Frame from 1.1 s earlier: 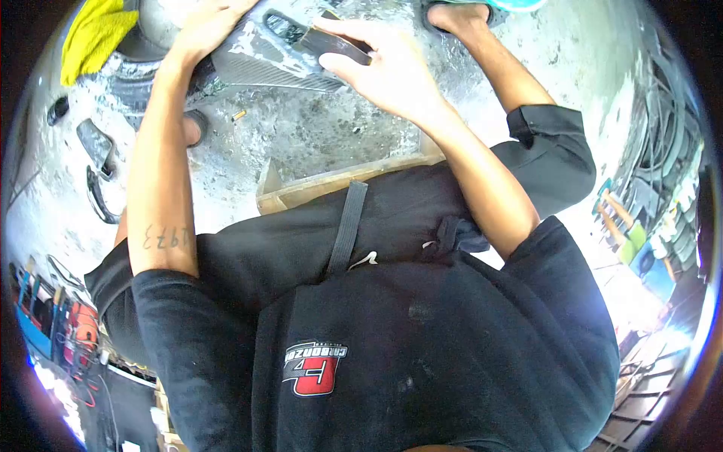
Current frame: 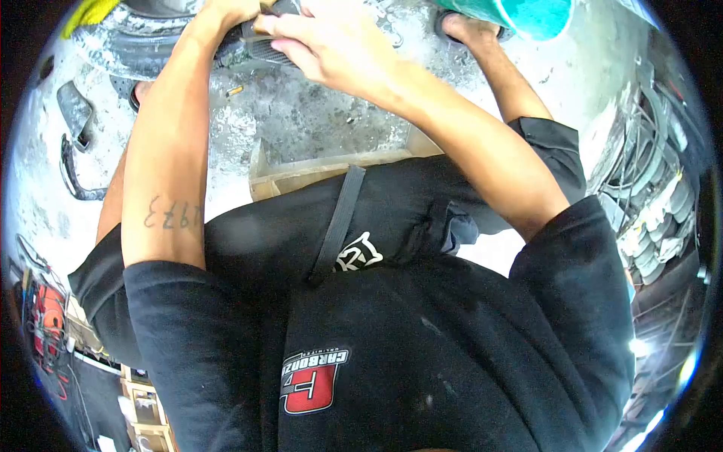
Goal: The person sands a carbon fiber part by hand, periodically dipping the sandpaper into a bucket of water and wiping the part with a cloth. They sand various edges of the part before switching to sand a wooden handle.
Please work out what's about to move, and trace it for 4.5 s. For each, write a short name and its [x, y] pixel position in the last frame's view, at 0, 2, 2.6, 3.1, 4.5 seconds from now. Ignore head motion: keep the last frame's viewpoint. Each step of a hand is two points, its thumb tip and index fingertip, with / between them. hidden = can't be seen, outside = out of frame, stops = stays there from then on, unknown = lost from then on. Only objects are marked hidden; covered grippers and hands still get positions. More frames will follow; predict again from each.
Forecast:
carbon fiber part with cutouts: [262, 45] hidden [281, 33] [270, 37] [260, 30]
dark sandpaper block: [267, 23] hidden [299, 27] [282, 15] [284, 15]

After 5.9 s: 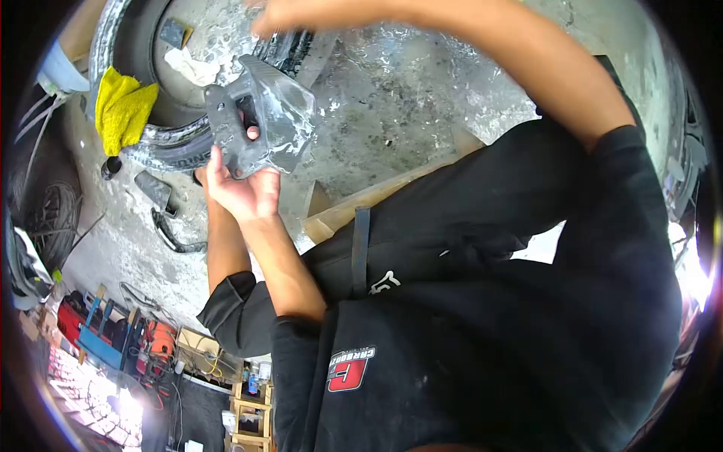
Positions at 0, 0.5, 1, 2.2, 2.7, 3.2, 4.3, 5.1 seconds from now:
carbon fiber part with cutouts: [264, 115] [250, 135] [282, 131] hidden hidden [272, 130] [276, 83] [284, 85]
dark sandpaper block: hidden [268, 80] [262, 84] hidden hidden [273, 63] hidden hidden
left hand: [211, 149]/[231, 113] [218, 163]/[220, 132] [244, 131]/[271, 108] unknown
right hand: [279, 21]/[270, 10] [260, 101]/[265, 81] [260, 100]/[259, 77] unknown

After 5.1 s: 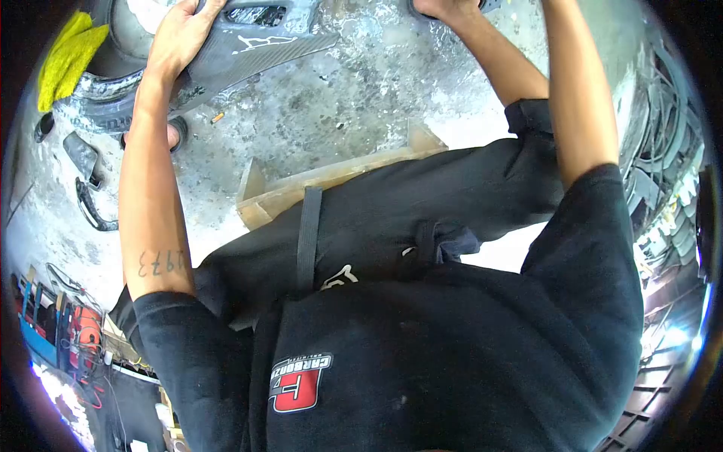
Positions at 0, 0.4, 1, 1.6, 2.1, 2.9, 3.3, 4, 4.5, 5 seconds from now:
carbon fiber part with cutouts: [250, 42] [255, 44] [254, 41] [204, 77] [240, 41] [252, 52] [258, 46] [239, 54] [266, 40] [232, 73]
dark sandpaper block: hidden hidden [298, 49] [182, 60] [324, 103] [344, 85] [305, 62] [233, 27] [287, 47] [205, 64]

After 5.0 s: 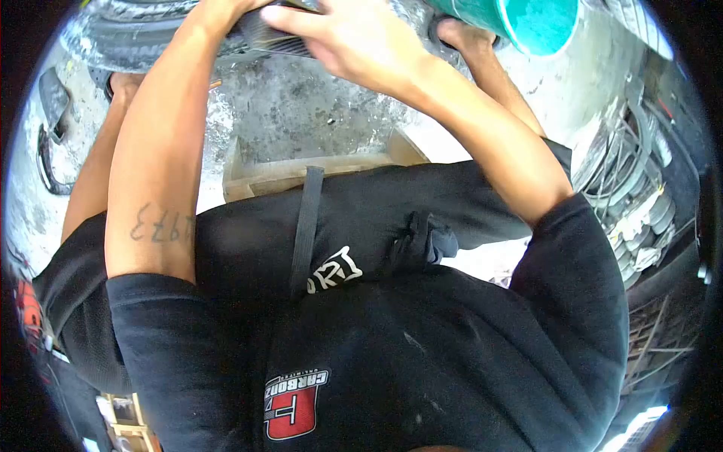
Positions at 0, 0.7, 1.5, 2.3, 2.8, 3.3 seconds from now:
carbon fiber part with cutouts: [275, 41] [260, 36] [239, 40] [276, 11] [297, 20] [298, 21]
dark sandpaper block: [271, 21] [296, 4] [287, 6] [365, 107] hidden hidden
right hand: [317, 36]/[285, 16] [311, 51]/[281, 24] [302, 34]/[282, 11] [373, 112]/[354, 51] [498, 67]/[488, 21] outside

